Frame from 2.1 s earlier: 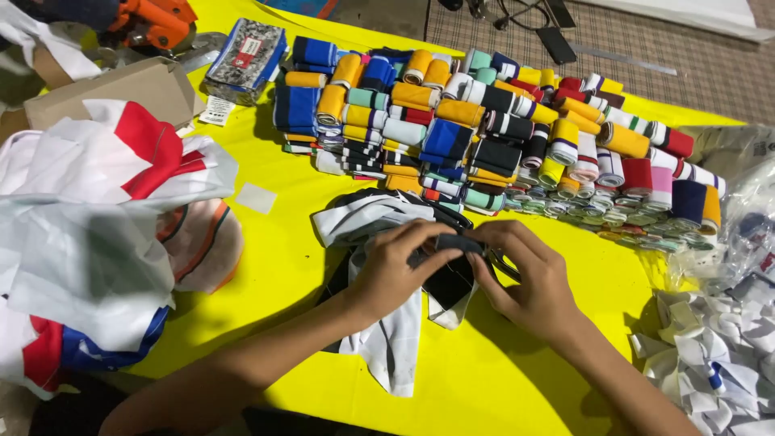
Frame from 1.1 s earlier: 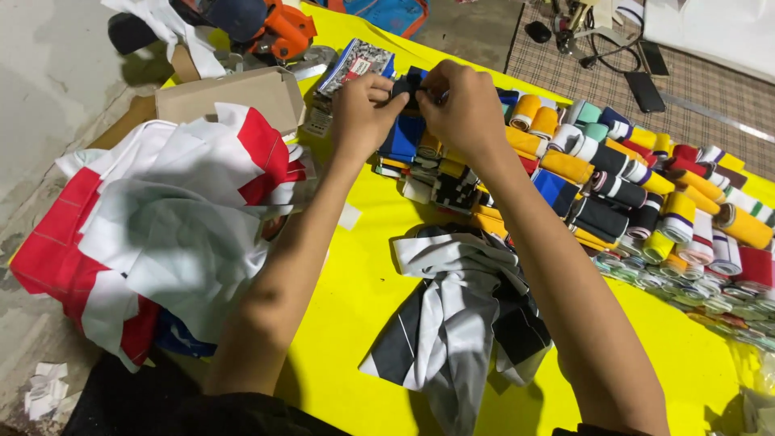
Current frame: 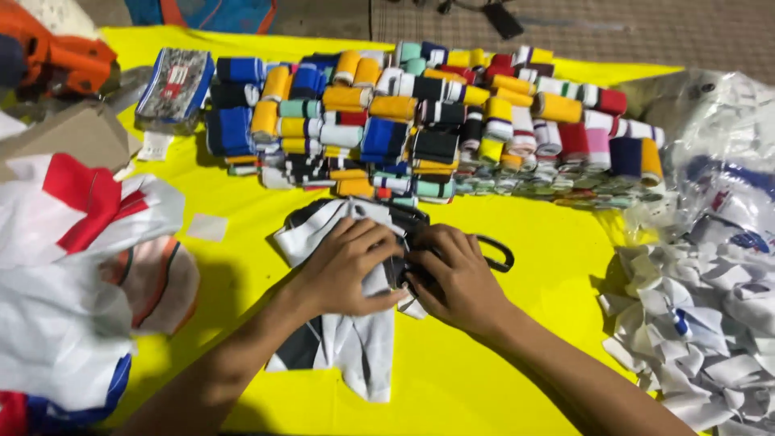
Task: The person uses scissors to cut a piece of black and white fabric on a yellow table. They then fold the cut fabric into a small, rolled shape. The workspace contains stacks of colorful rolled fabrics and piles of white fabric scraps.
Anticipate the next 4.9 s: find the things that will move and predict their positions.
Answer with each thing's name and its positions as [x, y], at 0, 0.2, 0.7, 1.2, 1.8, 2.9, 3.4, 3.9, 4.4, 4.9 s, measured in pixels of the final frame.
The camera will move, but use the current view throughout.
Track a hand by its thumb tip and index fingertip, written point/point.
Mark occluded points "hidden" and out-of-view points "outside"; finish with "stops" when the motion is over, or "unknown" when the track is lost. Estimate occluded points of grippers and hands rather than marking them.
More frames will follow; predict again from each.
black and white fabric piece: [381, 269] [386, 271] [389, 265] [388, 266] [393, 267] [382, 266] [380, 292] [385, 284] [403, 259] [433, 254]
left hand: [406, 293]/[399, 258] [391, 279]/[394, 262] [397, 265]/[394, 263] [391, 275]/[371, 278] [384, 295]/[384, 280] [386, 288]/[383, 280] [387, 284]/[393, 258] [363, 258]/[362, 255] [396, 283]/[392, 258] [424, 345]/[421, 291]
right hand: [410, 279]/[409, 259] [418, 268]/[410, 260] [419, 278]/[415, 273] [412, 290]/[418, 292] [415, 292]/[420, 291] [403, 298]/[406, 250] [423, 331]/[419, 320] [448, 314]/[450, 283] [481, 233]/[472, 219] [518, 202]/[503, 197]

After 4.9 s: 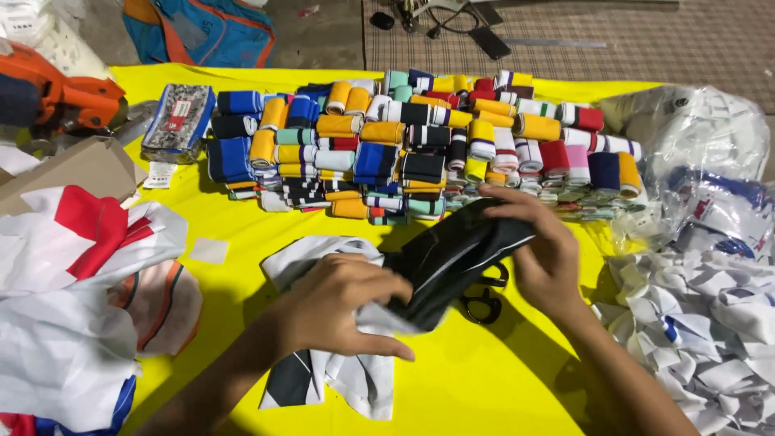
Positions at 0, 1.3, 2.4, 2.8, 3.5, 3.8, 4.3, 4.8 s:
black and white fabric piece: [424, 269] [353, 225] [352, 321] [338, 323] [348, 320] [344, 321] stops
white fabric strip: hidden hidden [385, 252] [408, 252] [398, 260] [397, 254] [399, 261] [407, 256]
left hand: [413, 357]/[411, 305] [236, 228]/[247, 212] [364, 271]/[363, 245] [425, 296]/[419, 214] [406, 267]/[413, 271] [408, 273]/[411, 264] [401, 257]/[414, 256] [394, 251]/[409, 234]
right hand: [499, 218]/[486, 213] [482, 161]/[448, 178] [438, 259]/[429, 268] [444, 248]/[436, 268] [446, 246]/[437, 258] [443, 247]/[435, 258] [443, 253]/[438, 268] [458, 242]/[451, 275]

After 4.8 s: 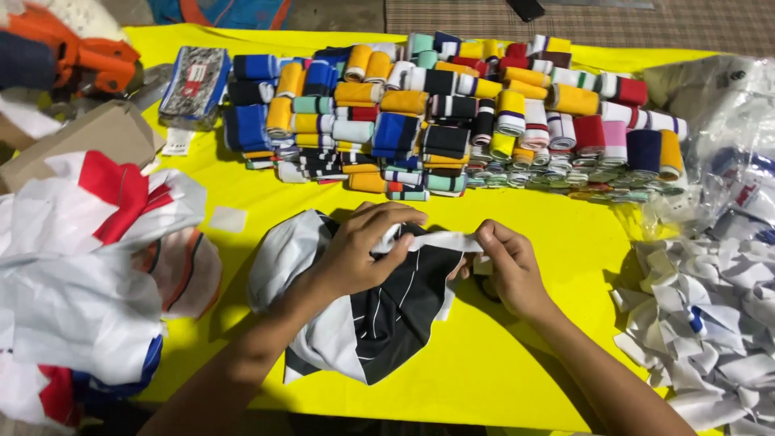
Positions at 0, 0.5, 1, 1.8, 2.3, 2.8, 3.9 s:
black and white fabric piece: [357, 303] [355, 301] [352, 299] [344, 287] [344, 302] [338, 300] [339, 284]
black tailor scissors: [487, 285] [487, 285] [484, 264] [482, 240] [413, 247] [418, 243] [453, 250]
white fabric strip: [424, 240] [416, 238] [398, 221] [357, 198] [401, 219] [377, 221] [355, 194]
left hand: [411, 234]/[427, 217] [416, 249]/[403, 241] [395, 230]/[396, 219] [372, 205]/[378, 192] [411, 230]/[427, 223] [402, 227]/[414, 226] [379, 219]/[367, 161]
right hand: [477, 226]/[469, 259] [478, 228]/[469, 253] [459, 239]/[464, 228] [491, 273]/[495, 251] [416, 263]/[424, 241] [429, 295]/[444, 276] [462, 302]/[482, 305]

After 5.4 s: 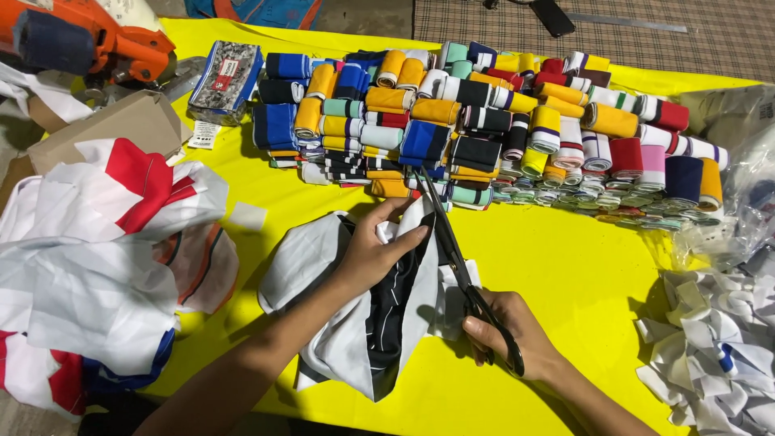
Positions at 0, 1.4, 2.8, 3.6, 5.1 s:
black and white fabric piece: [369, 303] [358, 308] [449, 328] [392, 299] [389, 281]
black tailor scissors: [460, 269] [472, 260] [492, 267] stops
left hand: [423, 232]/[416, 204] [419, 235]/[419, 221] [634, 361]/[652, 327] [416, 346]/[446, 251] [400, 275]/[407, 223]
right hand: [462, 321]/[470, 340] [506, 305]/[506, 276] [687, 369]/[708, 341] [413, 283]/[431, 287] [458, 267]/[448, 273]

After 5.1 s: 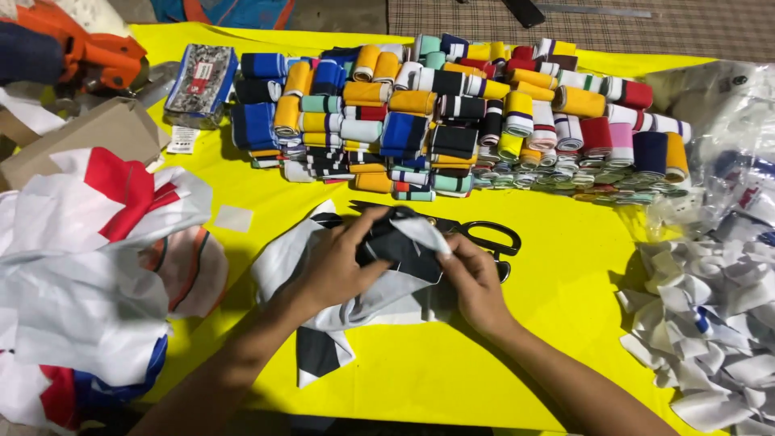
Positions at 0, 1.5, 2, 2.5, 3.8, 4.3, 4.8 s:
black and white fabric piece: [375, 266] [399, 242] [404, 237] [396, 234] [387, 249] [383, 252] [370, 254]
black tailor scissors: [460, 233] [460, 233] [460, 233] [460, 233] [481, 260] [525, 287] [497, 261]
left hand: [387, 264]/[391, 213] [378, 247]/[371, 232] [345, 219]/[339, 213] [379, 253]/[353, 195] [414, 279]/[422, 231] [382, 236]/[396, 215] [377, 237]/[367, 184]
right hand: [443, 252]/[433, 259] [490, 223]/[478, 235] [520, 217]/[509, 233] [473, 256]/[477, 253] [488, 282]/[489, 244] [534, 318]/[537, 313] [528, 327]/[527, 309]

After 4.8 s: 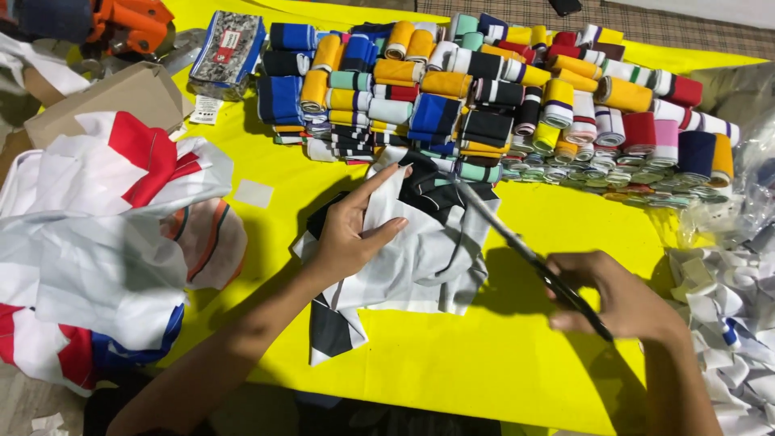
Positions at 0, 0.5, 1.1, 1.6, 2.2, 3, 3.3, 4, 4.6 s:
black tailor scissors: [527, 254] [496, 260] [491, 267] [486, 264] [483, 264] [483, 266] [476, 265] [471, 264] [481, 243]
left hand: [405, 221]/[398, 165] [411, 234]/[407, 171] [420, 245]/[420, 182] [424, 251]/[425, 184] [426, 254]/[430, 189] [426, 258]/[433, 191] [431, 267]/[439, 197] [429, 274]/[443, 202] [374, 201]/[382, 199]
right hand: [553, 323]/[551, 306] [545, 316]/[535, 312] [538, 320]/[537, 320] [537, 316]/[532, 319] [532, 319]/[533, 318] [522, 319]/[529, 321] [522, 328]/[519, 325] [507, 327]/[513, 325] [504, 297]/[507, 267]

